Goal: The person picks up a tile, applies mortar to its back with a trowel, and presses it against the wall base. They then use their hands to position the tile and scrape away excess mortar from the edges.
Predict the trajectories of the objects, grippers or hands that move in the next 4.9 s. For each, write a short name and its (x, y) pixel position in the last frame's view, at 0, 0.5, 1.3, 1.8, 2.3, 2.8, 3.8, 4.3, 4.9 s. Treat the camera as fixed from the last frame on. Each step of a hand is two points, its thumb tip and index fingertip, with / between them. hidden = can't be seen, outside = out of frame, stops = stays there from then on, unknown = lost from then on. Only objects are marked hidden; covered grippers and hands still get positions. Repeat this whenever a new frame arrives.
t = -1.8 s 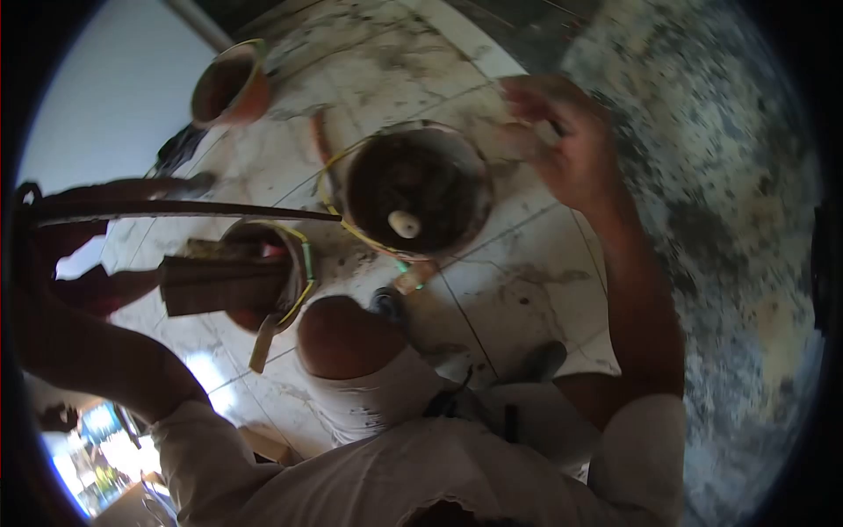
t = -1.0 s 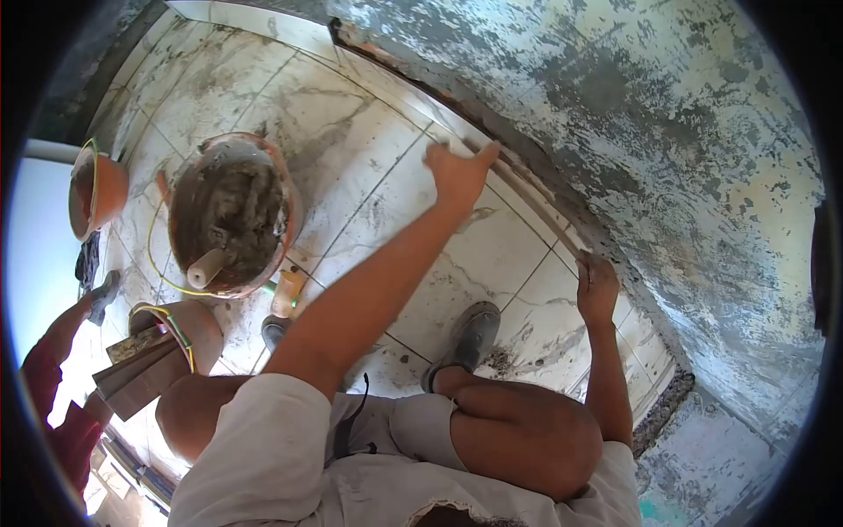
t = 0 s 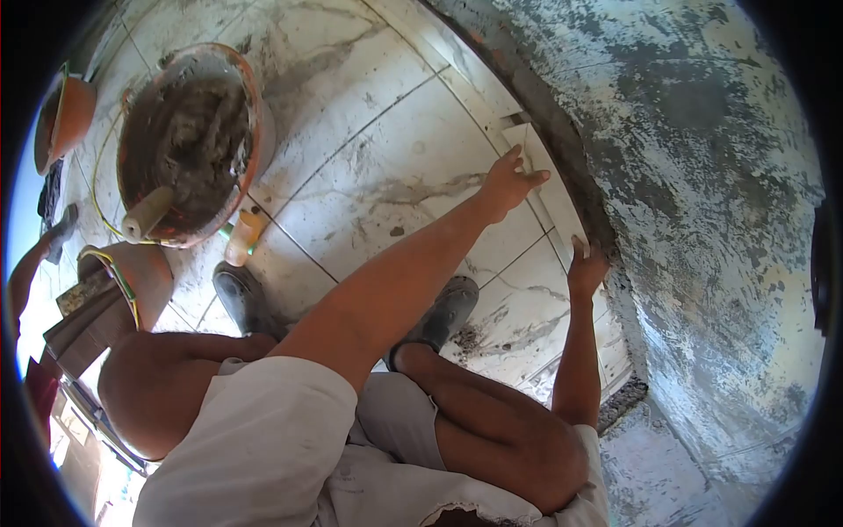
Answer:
left hand: (545, 174)/(512, 151) (558, 171)/(524, 134) (538, 161)/(551, 149) (543, 157)/(550, 148) (541, 157)/(550, 148) (533, 131)/(504, 131) (551, 134)/(508, 121) (547, 137)/(509, 127) (548, 138)/(521, 132)
right hand: (576, 237)/(589, 239) (575, 222)/(588, 224) (584, 224)/(591, 220) (591, 250)/(606, 267) (590, 249)/(593, 255) stops

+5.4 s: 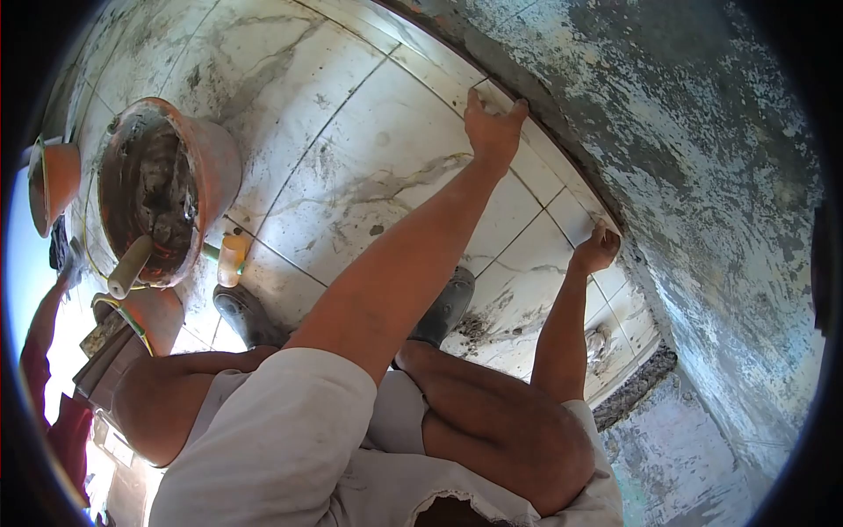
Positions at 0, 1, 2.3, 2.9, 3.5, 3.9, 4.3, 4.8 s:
white marble-patterned skirting tile: (556, 158) (558, 163) (552, 164) (558, 155) (560, 155) (557, 156) (523, 156) (519, 149)
left hand: (522, 104)/(469, 89) (525, 109)/(506, 119) (524, 117)/(510, 131) (437, 168)/(428, 174) (409, 166)/(402, 173) (399, 166)/(393, 172) (359, 75)/(355, 87) outside
right hand: (601, 221)/(607, 229) (600, 222)/(605, 228) (603, 223)/(605, 228) (598, 222)/(611, 226) (596, 217)/(612, 227) (589, 216)/(612, 231) (506, 163)/(527, 146) (462, 70)/(467, 52)

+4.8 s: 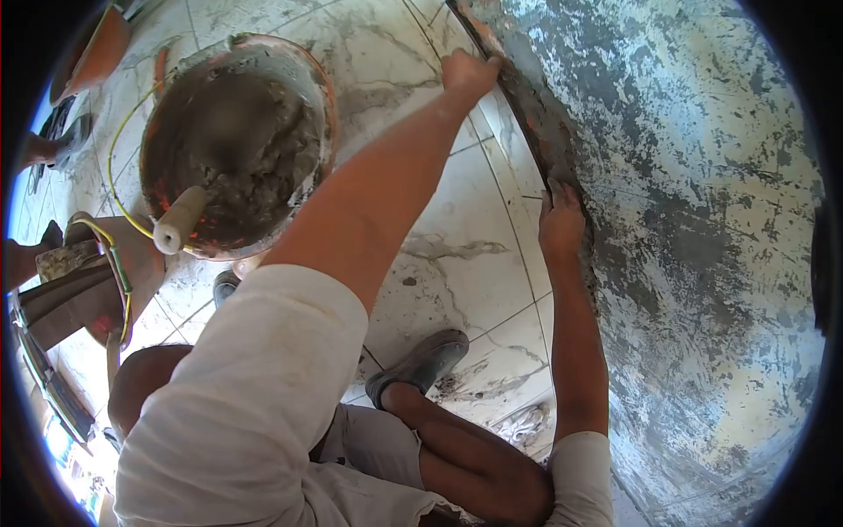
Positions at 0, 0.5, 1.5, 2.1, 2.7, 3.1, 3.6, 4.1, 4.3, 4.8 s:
white marble-patterned skirting tile: (561, 263) (558, 259) (557, 245) (559, 252) (564, 259) (573, 269) (569, 263) (552, 246) (552, 246) (568, 264)
left hand: (496, 62)/(469, 68) (483, 43)/(458, 49) (482, 33)/(470, 39) (480, 33)/(471, 39) (479, 31)/(470, 37) (472, 54)/(486, 44) (469, 47)/(484, 43) (486, 53)/(444, 40) (485, 53)/(445, 35) (492, 65)/(459, 58)
right hand: (547, 193)/(553, 180) (539, 205)/(549, 196) (541, 176)/(546, 179) (540, 178)/(545, 177) (542, 208)/(553, 198) (536, 187)/(547, 179) (534, 174)/(545, 172) (535, 167)/(545, 166) (535, 166)/(545, 167) (537, 182)/(547, 180)

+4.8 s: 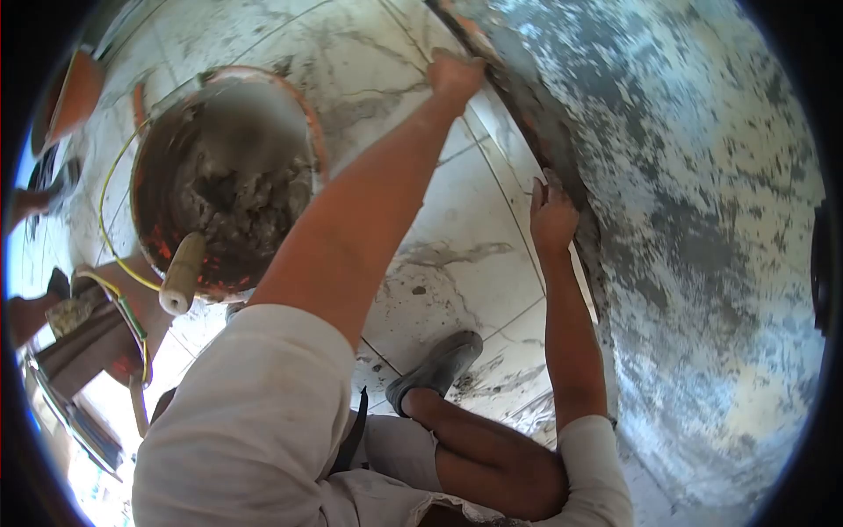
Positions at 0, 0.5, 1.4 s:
white marble-patterned skirting tile: (576, 263) (570, 256) (553, 237)
left hand: (481, 62)/(446, 56) (500, 91)/(455, 63) (499, 122)/(454, 94)
right hand: (539, 182)/(549, 179) (575, 274)/(590, 269) (532, 164)/(534, 144)

